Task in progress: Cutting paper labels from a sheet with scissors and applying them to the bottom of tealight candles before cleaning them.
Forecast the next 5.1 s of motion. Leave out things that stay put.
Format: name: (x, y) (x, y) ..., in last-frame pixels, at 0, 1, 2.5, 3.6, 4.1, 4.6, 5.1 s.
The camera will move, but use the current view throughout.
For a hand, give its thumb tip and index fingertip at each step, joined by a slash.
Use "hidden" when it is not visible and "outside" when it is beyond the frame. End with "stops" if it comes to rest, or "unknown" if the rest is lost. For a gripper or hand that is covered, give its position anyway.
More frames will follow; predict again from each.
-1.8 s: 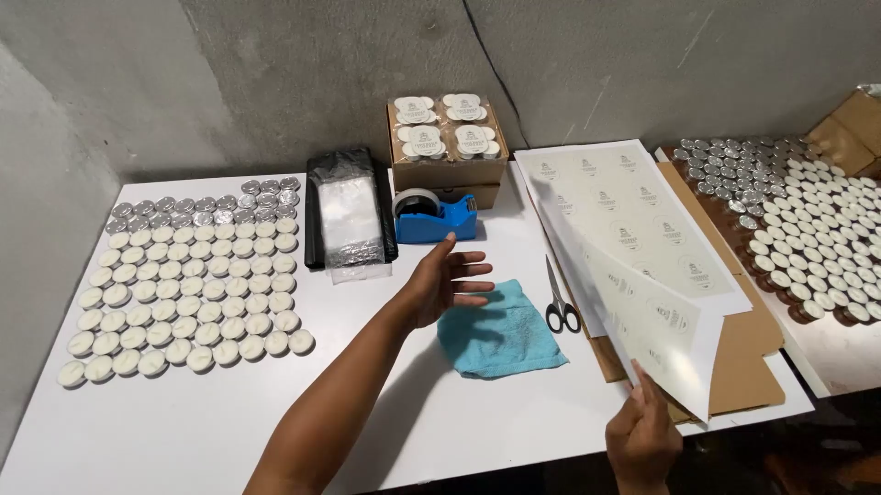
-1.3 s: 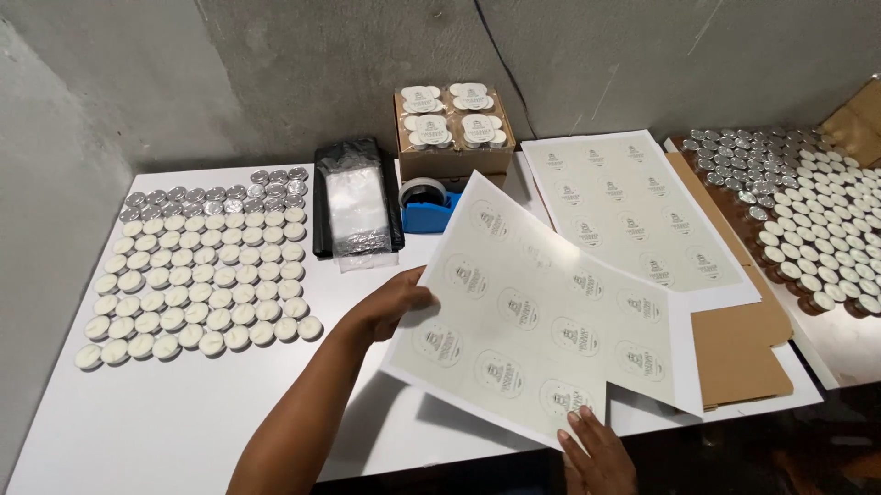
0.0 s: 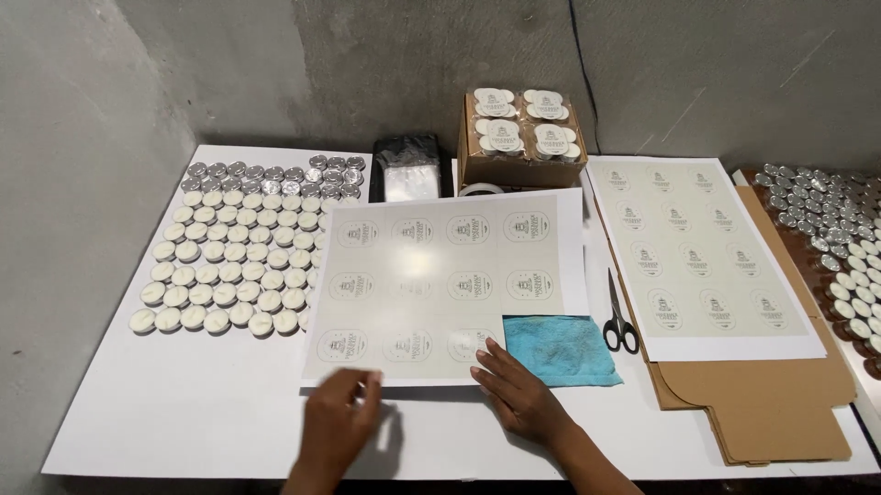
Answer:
large printed label sheet with notched corner: (440, 285) (446, 281) (456, 279) (466, 279) stops
black-handled scissors: (618, 319) (617, 314) (535, 410) (485, 413) stops
left hand: (376, 379)/(374, 385) (435, 369)/(430, 375) (409, 348)/(411, 350) (447, 358)/(459, 380) (442, 358)/(456, 380) (443, 360)/(426, 398) (443, 360)/(452, 392)
right hand: (485, 389)/(473, 372) (614, 336)/(619, 340) (525, 438)/(526, 413) (485, 435)/(475, 418) stops

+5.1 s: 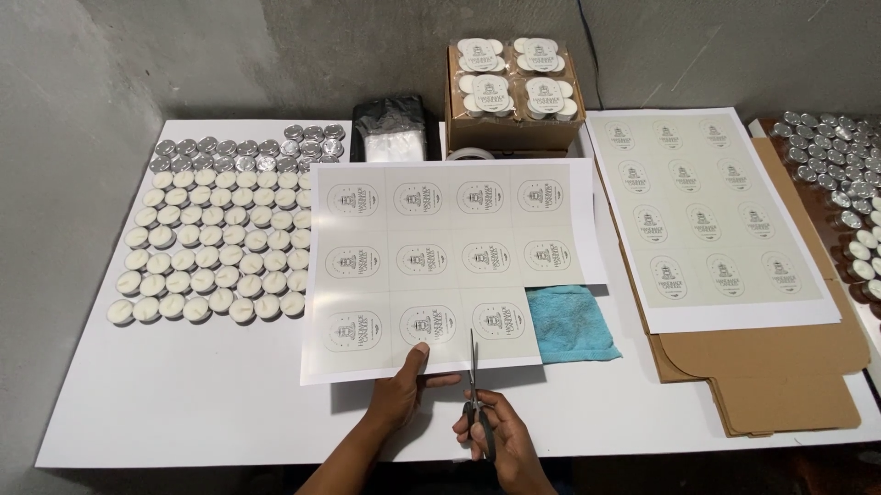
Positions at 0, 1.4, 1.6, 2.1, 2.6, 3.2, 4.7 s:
large printed label sheet with notched corner: (449, 261) (451, 260) (450, 260) (452, 262) (454, 269) (457, 273) (461, 282)
left hand: (427, 346)/(439, 376) (430, 344)/(438, 361) (432, 345)/(439, 386) (431, 350)/(438, 356) (435, 356)/(448, 362) (437, 358)/(443, 360) (440, 372)/(441, 376)
right hand: (474, 421)/(467, 397) (474, 421)/(469, 400) (472, 424)/(469, 402) (469, 428)/(488, 371) (476, 418)/(485, 370) (473, 416)/(484, 373) (476, 405)/(477, 382)

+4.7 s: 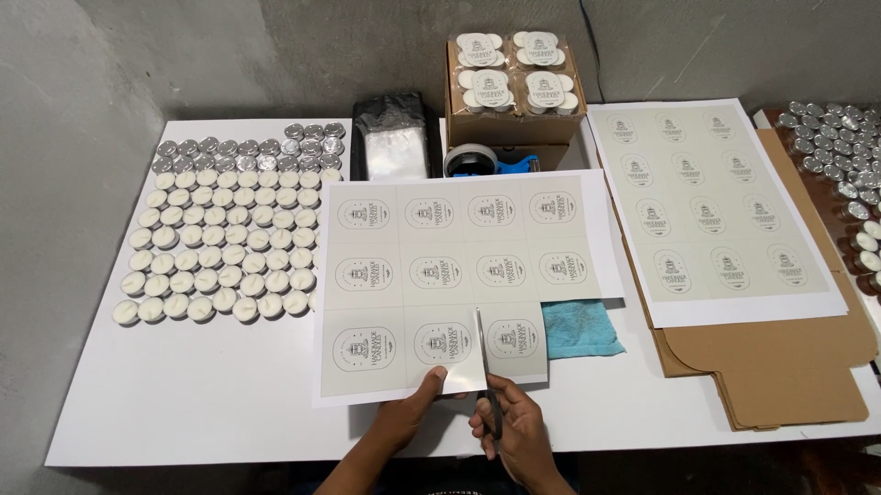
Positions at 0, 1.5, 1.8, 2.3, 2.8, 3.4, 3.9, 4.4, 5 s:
large printed label sheet with notched corner: (463, 278) (471, 285) (472, 284) (449, 289) (442, 250) (494, 255) (485, 258) (488, 262) (490, 266)
black-handled scissors: (489, 382) (489, 381) (488, 394) (516, 446) (520, 378) (511, 366) (509, 364) (503, 385) (491, 383)
left hand: (442, 368)/(444, 372) (445, 374)/(434, 361) (440, 370)/(429, 362) (374, 348)/(365, 310) (357, 301)/(368, 262) (415, 234)/(414, 217) (415, 261)/(409, 247) (412, 274)/(412, 258) (416, 278)/(417, 262)
right hand: (479, 401)/(480, 377) (479, 398)/(480, 384) (481, 412)/(483, 398) (523, 494)/(511, 461) (513, 408)/(512, 371) (498, 388)/(502, 362) (496, 388)/(503, 363) (496, 412)/(492, 388) (490, 392)/(481, 391)

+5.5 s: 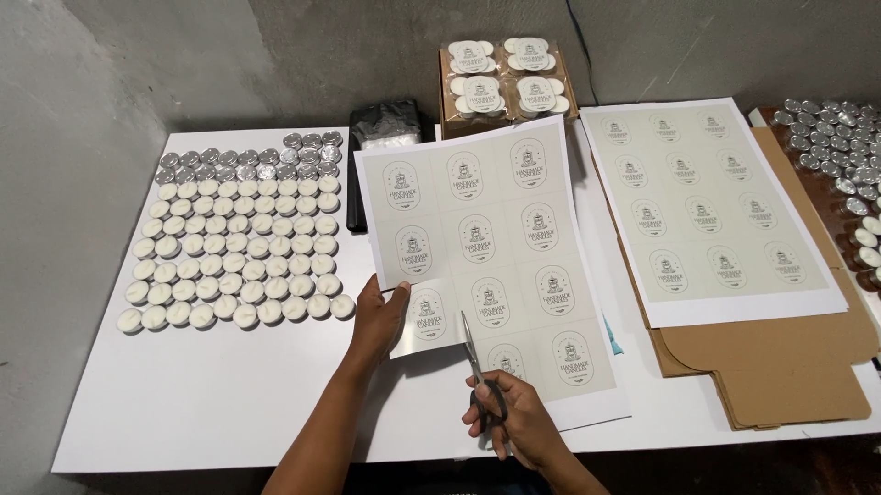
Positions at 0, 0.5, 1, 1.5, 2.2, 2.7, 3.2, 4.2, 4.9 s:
large printed label sheet with notched corner: (480, 268) (480, 269) (480, 269) (480, 270) (480, 278) (489, 282) (501, 284) stops
left hand: (407, 282)/(408, 266) (405, 283)/(406, 265) (405, 283)/(405, 266) (406, 285)/(406, 268) (402, 287)/(402, 269) (425, 319)/(416, 300) (434, 329)/(424, 306) stops
right hand: (478, 388)/(468, 388) (472, 395)/(464, 389) (470, 398)/(465, 387) (468, 405)/(467, 389) (475, 388)/(467, 385) (471, 397)/(469, 388) (472, 388)/(472, 376) (475, 384)/(476, 370) (474, 384)/(477, 366)

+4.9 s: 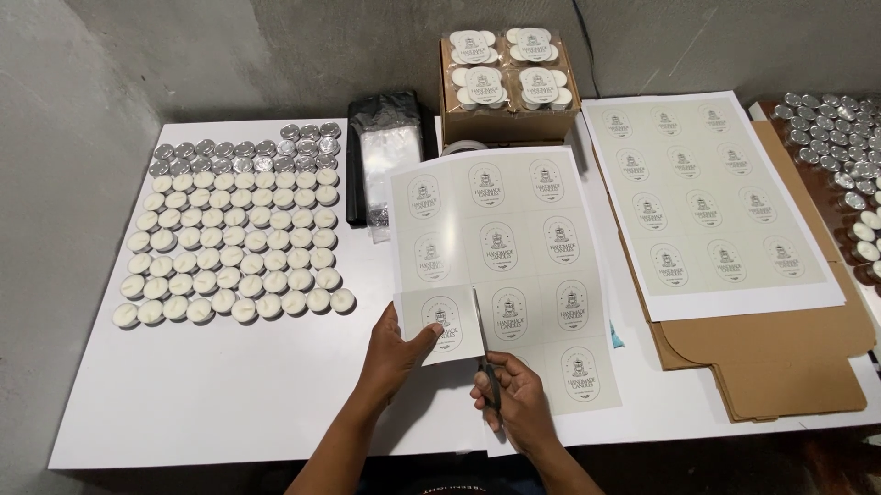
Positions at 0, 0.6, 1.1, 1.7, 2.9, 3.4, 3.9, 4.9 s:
large printed label sheet with notched corner: (504, 279) (505, 284) (504, 285) (507, 288) (673, 266) (692, 259) (709, 252) (697, 245)
black-handled scissors: (486, 359) (487, 357) (487, 357) (496, 364) (804, 311) (801, 279) (797, 251) (469, 345)
single square paper label: (439, 325) (442, 327) (441, 327) (436, 326) (406, 330) (401, 331) (409, 317) (413, 258)
left hand: (441, 326)/(429, 300) (441, 328)/(432, 303) (441, 327)/(430, 303) (435, 324)/(425, 302) (392, 337)/(393, 311) (391, 347)/(384, 308) (395, 327)/(361, 278) (407, 274)/(396, 239)
right hand: (477, 377)/(479, 360) (477, 372)/(479, 359) (476, 373)/(479, 357) (491, 383)/(487, 371) (762, 301)/(807, 285) unknown

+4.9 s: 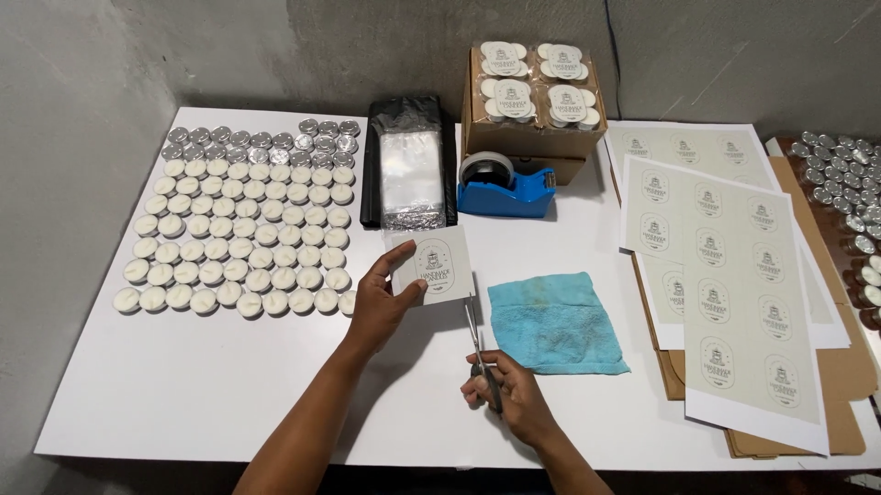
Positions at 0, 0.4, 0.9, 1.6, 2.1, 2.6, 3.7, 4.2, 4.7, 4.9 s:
single square paper label: (431, 267) (450, 286) (449, 285) (450, 286) (452, 285) (452, 285) (463, 297) stops
left hand: (424, 283)/(414, 246) (443, 302)/(436, 264) (442, 303)/(436, 265) (442, 303)/(435, 264) (443, 305)/(436, 265) (445, 305)/(437, 265) (454, 317)/(450, 275) stops

